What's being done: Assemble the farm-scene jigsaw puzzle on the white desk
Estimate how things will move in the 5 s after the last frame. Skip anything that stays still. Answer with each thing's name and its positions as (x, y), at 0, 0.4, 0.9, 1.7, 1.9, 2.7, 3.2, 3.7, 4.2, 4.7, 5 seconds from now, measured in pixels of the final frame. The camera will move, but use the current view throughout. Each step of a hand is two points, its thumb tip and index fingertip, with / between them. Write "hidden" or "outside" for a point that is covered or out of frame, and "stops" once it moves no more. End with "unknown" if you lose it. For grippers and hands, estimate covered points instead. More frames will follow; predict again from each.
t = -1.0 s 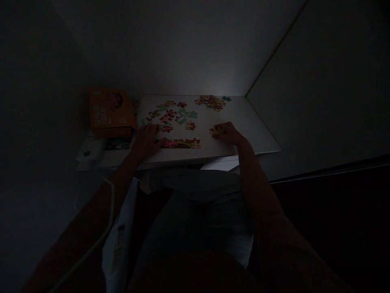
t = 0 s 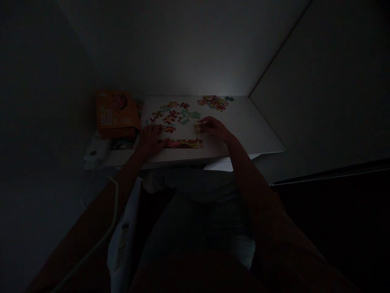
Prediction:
red and cream fence puzzle piece: (220, 128) (220, 128) (220, 128) (220, 128) (220, 128) (220, 128) (220, 128) (220, 128) (213, 128) (211, 136) (211, 143)
yellow and red fence puzzle piece: (199, 128) (208, 141) (206, 143) (209, 143) (209, 143) (208, 143) (209, 144) (229, 129) hidden hidden hidden
right hand: (199, 128)/(202, 123) (206, 138)/(209, 136) (206, 141)/(207, 138) (210, 149)/(209, 140) (210, 149)/(209, 139) (206, 143)/(209, 138) (209, 151)/(208, 140) (221, 134)/(226, 128) (211, 132)/(215, 127) (211, 132)/(212, 131) (211, 139)/(213, 137)

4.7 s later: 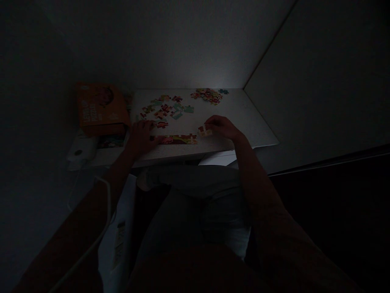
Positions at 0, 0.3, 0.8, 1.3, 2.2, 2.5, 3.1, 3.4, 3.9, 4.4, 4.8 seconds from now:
red and cream fence puzzle piece: (204, 131) (204, 137) (203, 139) (202, 139) (198, 136) (198, 136) (198, 136) (198, 136) (198, 136) (194, 137) (208, 136)
yellow and red fence puzzle piece: hidden hidden hidden hidden (213, 128) (210, 132) (208, 135) (208, 134) (210, 135) (204, 136) (218, 134)
joined strip of puzzle pieces: (178, 139) (178, 139) (178, 139) (178, 139) (178, 139) (178, 139) (178, 139) (178, 139) (178, 139) (179, 138) (193, 139)
left hand: (161, 137)/(154, 123) (161, 136)/(154, 123) (161, 137)/(155, 123) (161, 137)/(155, 122) (161, 137)/(155, 122) (161, 138)/(155, 122) (161, 137)/(155, 122) (161, 136)/(155, 122) (158, 132)/(153, 123) (154, 129)/(157, 125) (151, 130)/(152, 123)
right hand: (205, 127)/(206, 125) (205, 134)/(206, 132) (203, 136)/(207, 134) (199, 138)/(204, 134) (211, 133)/(214, 126) (211, 137)/(213, 127) (206, 135)/(209, 130) (205, 133)/(208, 129) (212, 120)/(214, 123) (200, 136)/(204, 124) (212, 132)/(217, 121)

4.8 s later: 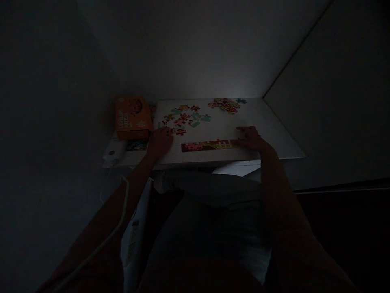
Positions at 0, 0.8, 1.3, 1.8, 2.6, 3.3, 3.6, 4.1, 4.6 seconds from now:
mint green corner puzzle piece: (206, 118) (206, 118) (206, 118) (206, 118) (206, 118) (206, 118) (206, 118) (208, 121) (207, 128)
left hand: (171, 136)/(172, 130) (175, 137)/(174, 131) (173, 136)/(169, 125) (177, 139)/(176, 131) (181, 138)/(171, 127) (182, 127)/(178, 122) (195, 124)/(194, 117) (206, 125)/(203, 119) (195, 133)/(192, 125)
right hand: (229, 141)/(235, 129) (213, 141)/(213, 134) (214, 140)/(214, 135) (212, 141)/(213, 134) (207, 139)/(207, 133) (212, 131)/(214, 126) (210, 130)/(212, 124) (210, 128)/(214, 122) (208, 124)/(211, 125)

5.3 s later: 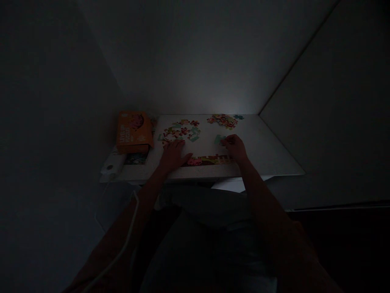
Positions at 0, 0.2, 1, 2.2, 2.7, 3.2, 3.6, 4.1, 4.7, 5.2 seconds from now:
mint green edge puzzle piece: (194, 138) (194, 138) (194, 138) (194, 138) (194, 138) (194, 138) (200, 143) stops
left hand: (189, 153)/(186, 143) (190, 153)/(186, 143) (180, 146)/(184, 142) (182, 149)/(182, 143) (183, 148)/(178, 143) (191, 137)/(186, 130) (196, 140)/(194, 132) (183, 132)/(173, 126) (177, 145)/(171, 134) (176, 148)/(159, 138)
right hand: (219, 138)/(226, 140) (220, 140)/(225, 143) (219, 147)/(215, 142) (219, 146)/(217, 142) (214, 148)/(215, 141) stops

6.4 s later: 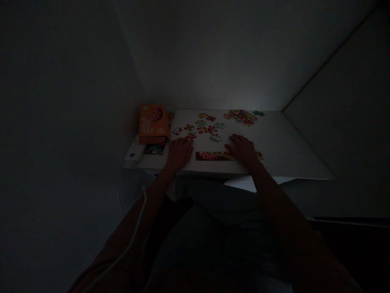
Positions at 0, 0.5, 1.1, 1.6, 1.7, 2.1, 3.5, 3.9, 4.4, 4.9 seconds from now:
dark red puzzle piece: (211, 118) (211, 118) (211, 118) (211, 118) (211, 118) (211, 118) (211, 118) (213, 120) (209, 117) (188, 138)
left hand: (191, 147)/(192, 140) (193, 147)/(186, 137) (193, 147)/(187, 136) (193, 148)/(186, 138) (193, 148)/(185, 138) (193, 148)/(185, 139) (211, 125)/(207, 120) (217, 121)/(211, 118) (216, 119)/(212, 118) (198, 139)/(192, 133)

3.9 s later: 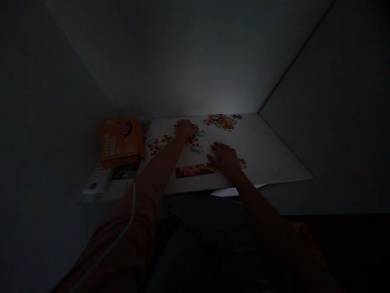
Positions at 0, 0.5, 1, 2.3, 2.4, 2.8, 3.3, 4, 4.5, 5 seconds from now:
dark red puzzle piece: (193, 128) (186, 127) (166, 154) (163, 150) (162, 149) (161, 150) (166, 154) (167, 155) (164, 153) (163, 147)
red patterned puzzle piece: (194, 141) (194, 141) (194, 141) (194, 139) (194, 140) (207, 136) (212, 142) (209, 143) stops
yellow-green puzzle piece: (181, 124) (181, 124) (181, 124) (181, 124) (181, 124) (181, 124) (181, 124) (180, 124) (179, 134) (182, 161)
left hand: (197, 129)/(191, 126) (194, 128)/(191, 128) (177, 154)/(170, 147) (167, 149)/(167, 148) (167, 148)/(167, 147) (168, 147)/(167, 148) (173, 158)/(170, 149) (174, 157)/(172, 149) (172, 153)/(169, 146) (169, 148)/(166, 143)
right hand: (209, 155)/(210, 146) (209, 154)/(210, 146) (215, 149)/(215, 146) (194, 142)/(198, 136) (196, 140)/(199, 136) (210, 134)/(214, 133) (215, 140)/(219, 140) (180, 126)/(187, 122) (183, 131)/(187, 127) (184, 159)/(186, 154)

